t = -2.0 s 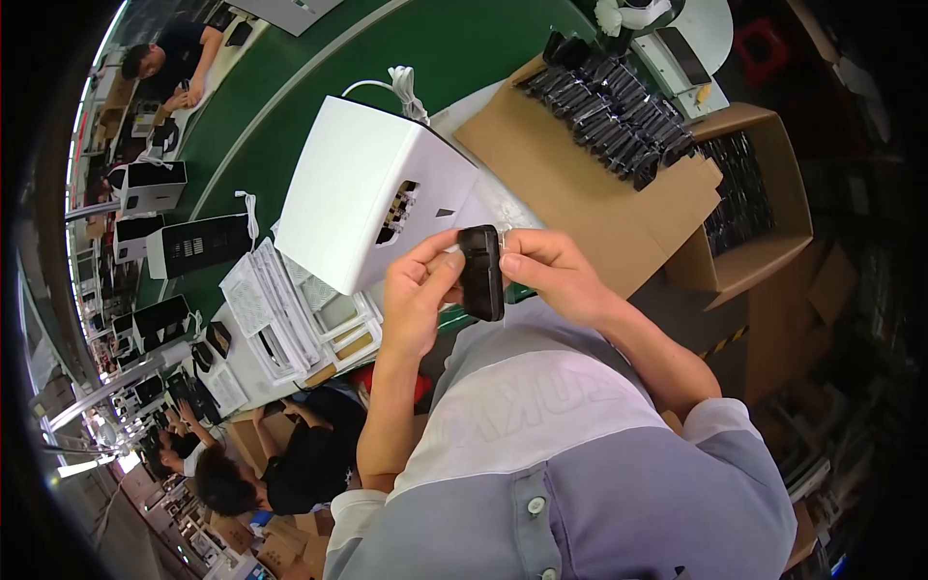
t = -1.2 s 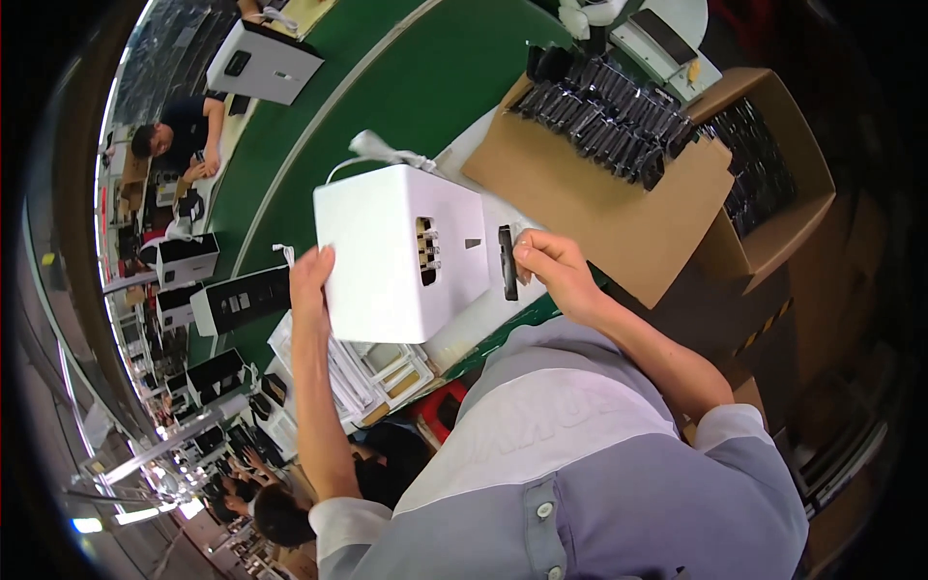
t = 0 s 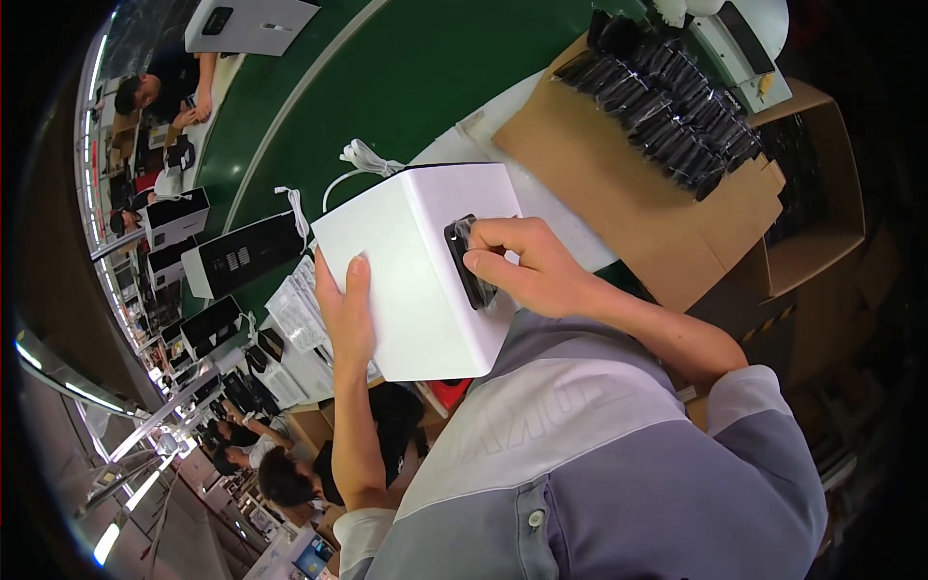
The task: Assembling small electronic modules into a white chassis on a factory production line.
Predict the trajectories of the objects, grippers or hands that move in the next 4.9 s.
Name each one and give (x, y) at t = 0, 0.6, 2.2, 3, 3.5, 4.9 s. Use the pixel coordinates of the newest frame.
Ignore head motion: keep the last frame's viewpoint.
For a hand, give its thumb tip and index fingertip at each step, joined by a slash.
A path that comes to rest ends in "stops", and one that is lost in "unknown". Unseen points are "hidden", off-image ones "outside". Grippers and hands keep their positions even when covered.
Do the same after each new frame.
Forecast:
white and black appliance chassis: (416, 268) (413, 268) (423, 246) outside outside outside
black control panel module: (470, 262) (470, 262) (495, 245) hidden hidden hidden
white and black appliance chassis: (244, 255) (244, 255) (244, 255) (244, 255) (244, 255) (254, 189)
left hand: (359, 255)/(344, 229) (363, 258)/(339, 229) (360, 233)/(366, 226) outside outside (217, 220)/(207, 178)
right hand: (473, 260)/(497, 271) (461, 263)/(500, 265) (562, 176)/(565, 190) (565, 194)/(569, 201) (567, 198)/(572, 208) (579, 183)/(580, 191)

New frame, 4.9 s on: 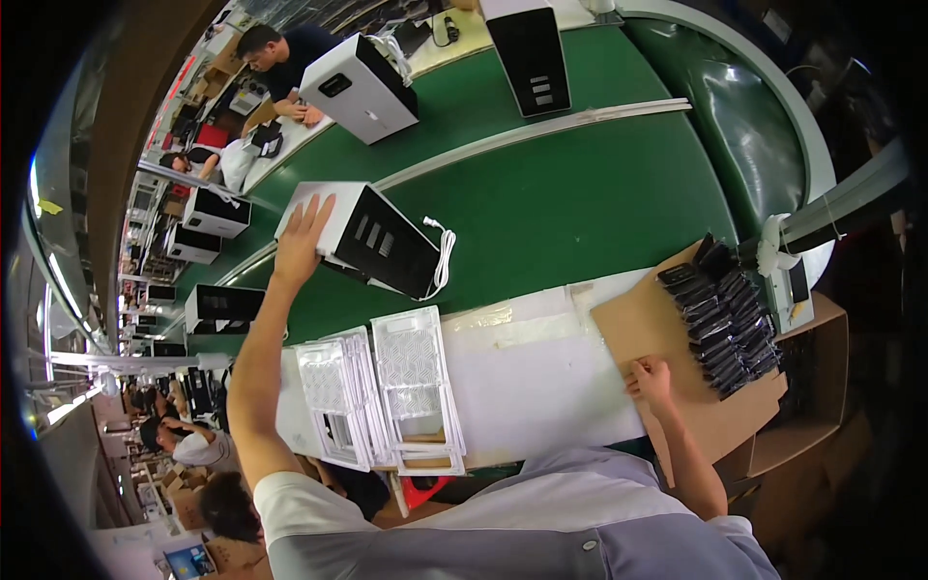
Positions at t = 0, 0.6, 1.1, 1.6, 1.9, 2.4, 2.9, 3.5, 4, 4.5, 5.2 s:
white and black appliance chassis: (362, 236) (531, 335) (563, 384) (567, 406) (567, 406) (567, 406) (567, 406) (567, 406) (573, 399) (569, 390) (566, 385)
white patterned grille cover: (416, 389) (416, 389) (416, 389) (421, 384) (417, 383) (499, 358) (603, 408) (578, 394) (573, 388) (569, 394) (562, 378)
left hand: (311, 241)/(332, 197) (402, 229)/(486, 161) (540, 307)/(556, 289) (453, 413)/(438, 410) (448, 421)/(437, 417) (435, 496)/(437, 476) (488, 397)/(487, 364) (523, 318)/(521, 305) (518, 317)/(513, 306) (565, 300)/(552, 289) (559, 293)/(548, 276)
right hand: (636, 364)/(633, 370) (626, 316)/(587, 320) (655, 370)/(658, 360) (662, 384)/(672, 366) (658, 386)/(664, 368) (673, 372)/(720, 305) (681, 429)/(666, 413) (617, 453)/(603, 469) (603, 458)/(591, 476) (571, 456)/(588, 440) (572, 428)/(608, 396)

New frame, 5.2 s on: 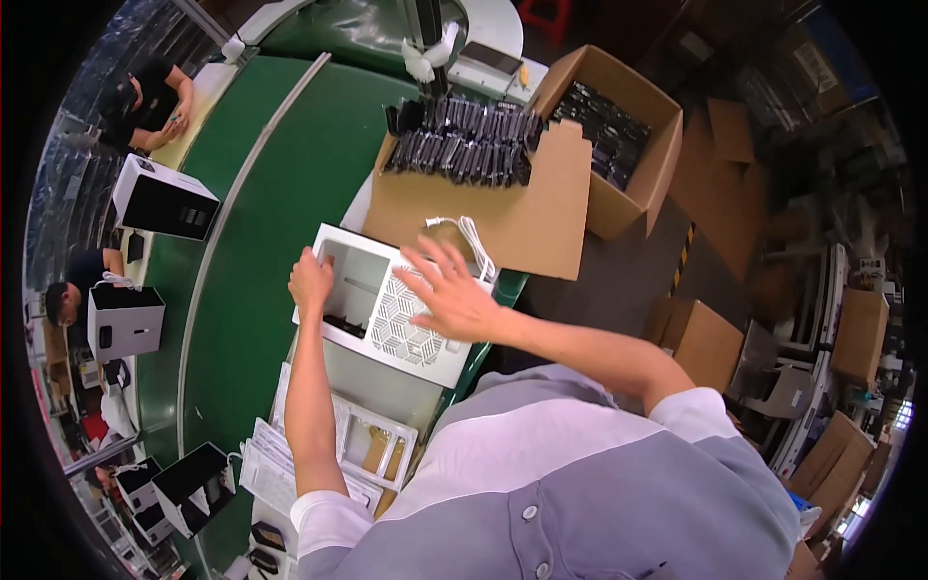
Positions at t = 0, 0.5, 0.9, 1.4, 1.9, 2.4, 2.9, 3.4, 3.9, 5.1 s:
white and black appliance chassis: (392, 304) (409, 291) (404, 298) (372, 307) (349, 305) (342, 301) stops
black control panel module: hidden (523, 163) (523, 163) (529, 168) (556, 199) (504, 258) (497, 271) (510, 264) (518, 269) (497, 262)
left hand: (329, 258)/(313, 256) (349, 269)/(340, 258) (470, 352)/(454, 349) (326, 326)/(312, 317) (268, 325)/(248, 305) (463, 264)/(456, 263) (455, 267)/(446, 267) (467, 273)/(460, 266) (477, 272)/(465, 263) (454, 286)/(472, 279)
right hand: (411, 320)/(397, 269) (473, 332)/(453, 300) (538, 208)/(538, 200) (531, 185)/(533, 183) (562, 214)/(541, 205) (525, 246)/(485, 252) (512, 264)/(511, 270) (515, 255)/(516, 264) (523, 259)/(513, 265) (495, 230)/(478, 247)

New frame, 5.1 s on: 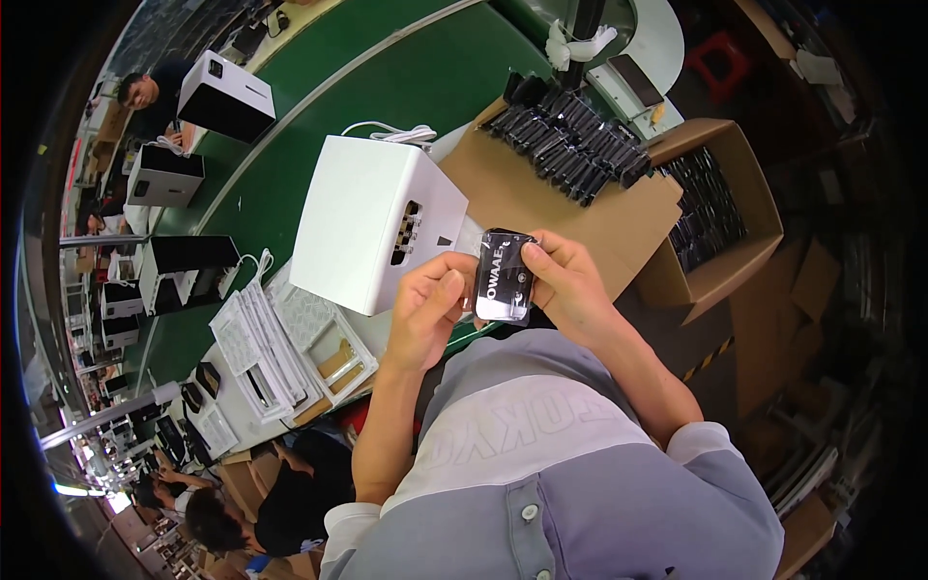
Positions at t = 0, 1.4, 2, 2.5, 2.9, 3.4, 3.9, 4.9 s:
white and black appliance chassis: (374, 222) (374, 222) (374, 222) (374, 222) (374, 222) (374, 222) (374, 222) (363, 241)
black control panel module: (505, 275) (496, 260) (485, 262) (509, 247) (515, 247) (520, 241) (505, 237) (445, 226)
left hand: (460, 272)/(482, 274) (488, 283)/(484, 274) (473, 291)/(471, 295) (462, 306)/(456, 304) (470, 274)/(482, 297) (466, 277)/(489, 299) (485, 301)/(496, 318) (297, 227)/(304, 223)
right hand: (530, 243)/(508, 248) (508, 266)/(509, 276) (508, 253)/(506, 267) (539, 236)/(516, 231) (548, 236)/(522, 226) (556, 234)/(534, 223) (539, 226)/(522, 229) (449, 219)/(453, 234)

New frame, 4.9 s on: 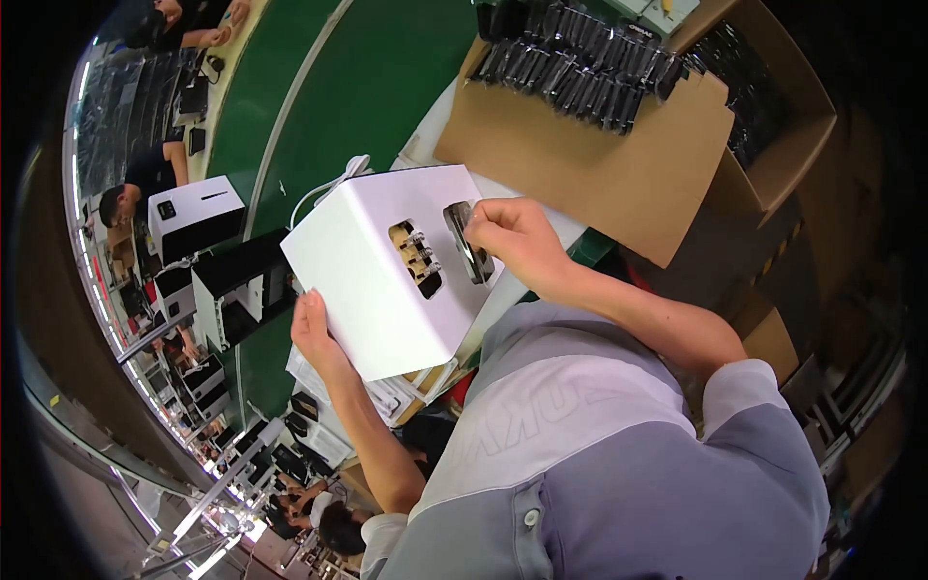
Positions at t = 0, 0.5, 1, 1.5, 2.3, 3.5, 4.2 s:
black control panel module: (468, 242) (427, 256) (426, 258) (426, 258) (425, 258) (430, 256) (421, 252)
left hand: (317, 293)/(324, 278) (322, 259)/(303, 238) (323, 260)/(302, 240) (329, 264)/(302, 244) (329, 265)/(303, 244) (329, 247)/(307, 226) (316, 255)/(300, 252)
right hand: (470, 233)/(481, 248) (432, 253)/(446, 265) (424, 253)/(448, 263) (431, 257)/(457, 258) (420, 263)/(454, 265) (442, 294)/(465, 283) (397, 163)/(406, 116)

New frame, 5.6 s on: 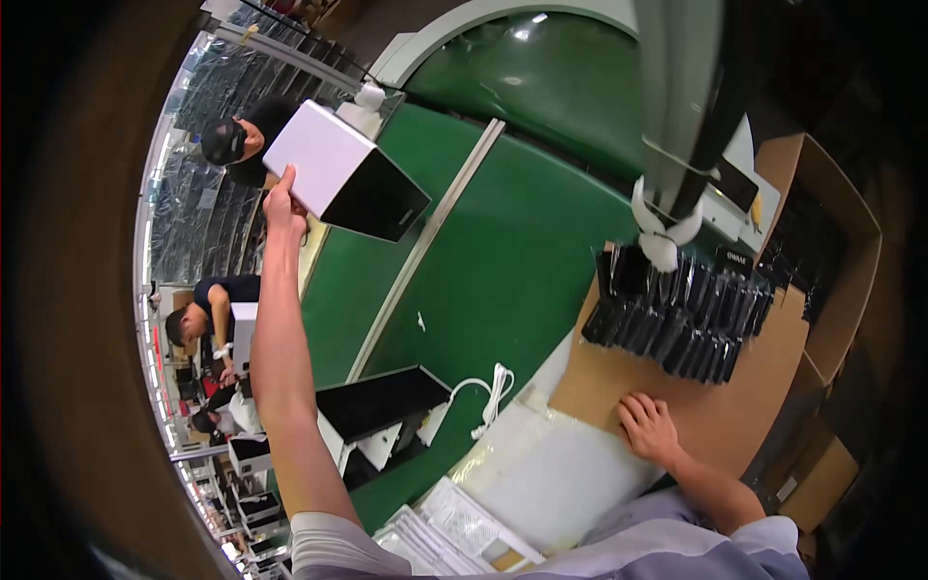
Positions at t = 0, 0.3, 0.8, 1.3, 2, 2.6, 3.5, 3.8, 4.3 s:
white and black appliance chassis: (345, 171) (350, 193) (295, 185) stops
white and black appliance chassis: (380, 420) (380, 420) (380, 420) (376, 432) (535, 488) stops
white patterned grille cover: (476, 525) (476, 525) (476, 525) (476, 525) (476, 525) (476, 525) (569, 415) (569, 384) (592, 401)
left hand: (297, 166)/(304, 167) (284, 192)/(292, 196) (330, 392)/(293, 349) (311, 453)/(295, 411) (461, 469)/(467, 435) (493, 513)/(483, 516) outside outside (465, 467)/(454, 458)
right hand: (625, 428)/(624, 407) (628, 428)/(625, 408) (629, 426)/(627, 406) (601, 425)/(599, 408) (621, 445)/(611, 432) (675, 412)/(676, 390) (596, 569)/(535, 521) (671, 470)/(659, 434) (640, 515)/(637, 523)

